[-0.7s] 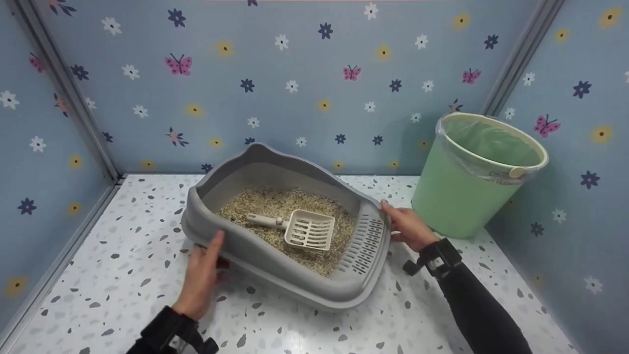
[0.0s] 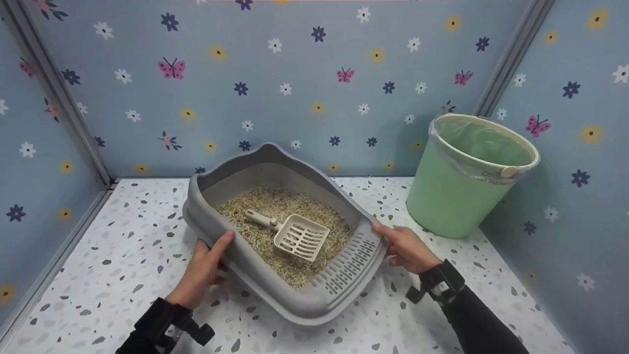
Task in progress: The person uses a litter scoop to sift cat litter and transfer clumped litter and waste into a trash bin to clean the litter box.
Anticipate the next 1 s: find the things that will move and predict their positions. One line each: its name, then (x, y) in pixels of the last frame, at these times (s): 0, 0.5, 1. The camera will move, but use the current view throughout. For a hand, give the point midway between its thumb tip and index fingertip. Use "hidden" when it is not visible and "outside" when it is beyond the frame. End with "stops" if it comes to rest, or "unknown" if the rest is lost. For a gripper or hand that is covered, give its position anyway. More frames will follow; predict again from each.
right hand: (365, 228) (357, 226) (352, 232)

